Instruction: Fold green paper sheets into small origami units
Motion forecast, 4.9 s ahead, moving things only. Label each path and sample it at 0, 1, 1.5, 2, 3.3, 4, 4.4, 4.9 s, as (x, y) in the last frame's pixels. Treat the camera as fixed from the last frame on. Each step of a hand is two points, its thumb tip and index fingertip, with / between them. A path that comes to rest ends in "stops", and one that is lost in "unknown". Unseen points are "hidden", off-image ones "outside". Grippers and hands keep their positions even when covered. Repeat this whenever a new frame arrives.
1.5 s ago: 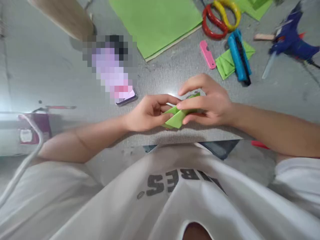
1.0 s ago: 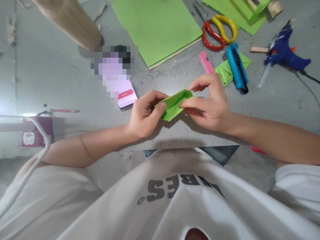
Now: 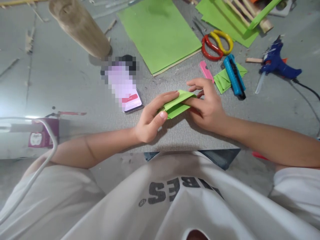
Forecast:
folded green origami unit: (177, 105) (178, 108) (176, 109) (176, 105) (182, 102) (182, 111) (183, 110) (181, 110)
left hand: (167, 117)/(182, 97) (161, 105)/(178, 96) (172, 112)/(178, 94) (167, 103)/(172, 92) (179, 112)/(172, 108) (174, 116)/(176, 111) (177, 115)/(172, 112) (170, 114)/(169, 113)
right hand: (186, 104)/(174, 98) (186, 109)/(175, 108) (186, 111)/(170, 110) (189, 108)/(171, 107) (178, 116)/(178, 111) (183, 118)/(179, 117) (179, 114)/(181, 115) (182, 114)/(181, 112)

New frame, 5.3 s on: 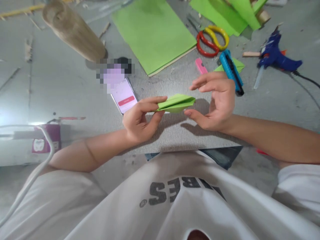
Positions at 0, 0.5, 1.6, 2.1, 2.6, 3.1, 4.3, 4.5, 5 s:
folded green origami unit: (176, 103) (171, 106) (169, 108) (174, 112) (177, 114) (178, 114) (169, 108) (169, 108) (174, 123)
folded green origami unit: (235, 66) (235, 66) (235, 66) (235, 66) (235, 66) (235, 66) (227, 61) (222, 69) (174, 110)
left hand: (163, 109)/(156, 113) (164, 117)/(148, 112) (164, 122)/(150, 114) (171, 119)/(169, 109) (170, 117)/(173, 117) (174, 109)/(167, 114) (168, 101)/(157, 106) (167, 99)/(159, 102) (174, 103)/(170, 103)
right hand: (185, 112)/(193, 93) (184, 110)/(184, 101) (182, 106)/(181, 107) (187, 102)/(183, 111) (180, 121)/(174, 112) (183, 105)/(183, 106) (215, 75)/(214, 55) (226, 66)/(219, 68) (178, 117)/(169, 123)

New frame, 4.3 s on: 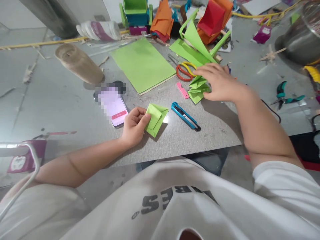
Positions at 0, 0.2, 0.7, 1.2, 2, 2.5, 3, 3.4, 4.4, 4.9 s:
folded green origami unit: (156, 119) (156, 119) (161, 132) hidden hidden hidden (161, 116) (163, 129) hidden hidden
folded green origami unit: (199, 84) (197, 89) (161, 120) (157, 116) (155, 114) (155, 113) (161, 119) (163, 132) hidden hidden
folded green origami unit: (197, 95) (197, 95) (197, 95) (208, 99) (217, 102) (199, 101) (160, 124) (161, 136) (160, 129) (159, 129)
left hand: (153, 114)/(146, 118) (153, 112)/(148, 115) (160, 116)/(157, 116) (154, 115)/(153, 111) (152, 116)/(149, 111) (151, 116)/(148, 112) (156, 134)/(155, 121) (163, 139)/(161, 136) (161, 132)/(160, 124) (159, 132)/(157, 127)
right hand: (193, 93)/(189, 79) (200, 87)/(195, 88) (165, 127)/(157, 132) (178, 98)/(171, 84) (216, 103)/(208, 85) (194, 103)/(200, 99) (161, 124)/(169, 123) (159, 142)/(174, 129) (168, 123)/(154, 122) (167, 127)/(160, 123)

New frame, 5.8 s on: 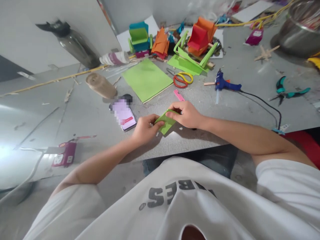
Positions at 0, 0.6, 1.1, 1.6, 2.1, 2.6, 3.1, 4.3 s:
folded green origami unit: (166, 121) (177, 103) (188, 87) (188, 86) (187, 96) (189, 94) (189, 94) hidden
blue utility knife: (183, 118) (183, 118) (183, 118) (183, 118) (183, 118) (182, 118) (190, 72) (184, 73)
red and yellow scissors: (181, 79) (180, 78) (192, 65) (191, 77) (192, 88) (196, 89) stops
left hand: (162, 122)/(160, 124) (173, 106)/(167, 107) (185, 90)/(181, 87) (188, 83)/(184, 85) (190, 95)/(187, 93) (149, 68)/(154, 65) (157, 99)/(155, 88) (150, 86)/(147, 80)
right hand: (160, 114)/(170, 117) (182, 81)/(186, 83) (192, 73)/(200, 74) (192, 83)/(196, 85) (193, 95)/(197, 96) (179, 119)/(188, 114) (190, 81)/(192, 74) (157, 95)/(151, 94)

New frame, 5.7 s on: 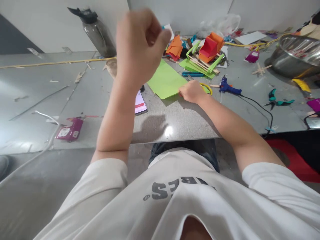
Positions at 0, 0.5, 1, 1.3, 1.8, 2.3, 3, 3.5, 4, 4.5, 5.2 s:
green paper sheet: (165, 80) (163, 83) (164, 80) (164, 78) (166, 79) (164, 81) (165, 83) (182, 106) (188, 124) (200, 138) (224, 157)
left hand: (163, 38)/(156, 44) (150, 92)/(152, 93) (165, 96)/(161, 88) (165, 94)/(166, 92) (165, 95)/(162, 94) (164, 94)/(162, 90) (164, 94)/(162, 91) (176, 120)/(176, 114) (168, 141)/(171, 139) (172, 146)/(170, 141) (173, 132)/(168, 117)
right hand: (181, 94)/(178, 96) (180, 94)/(178, 96) (178, 93)/(177, 93) (176, 95)/(177, 93) (178, 93)/(176, 96) (176, 95)/(176, 95) (176, 96)/(174, 95) (192, 116)/(191, 121) (207, 137)/(202, 129) (207, 141)/(202, 144) (201, 159)/(195, 156)

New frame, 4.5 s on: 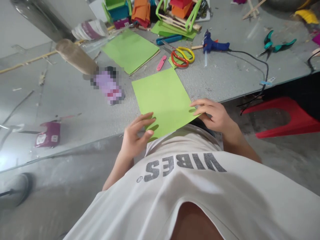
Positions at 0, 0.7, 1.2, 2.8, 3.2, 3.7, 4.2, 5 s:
green paper sheet: (164, 103) (201, 117) (185, 116) (162, 65) (157, 60) (159, 64) (155, 60) (161, 62)
left hand: (154, 127)/(155, 123) (142, 108)/(144, 96) (170, 153)/(176, 88) (148, 66)/(146, 68) (144, 66)/(142, 68) (149, 67)/(146, 68) (148, 67)/(136, 59) (147, 68)/(142, 71)
right hand: (195, 113)/(191, 118) (189, 133)/(182, 132) unknown

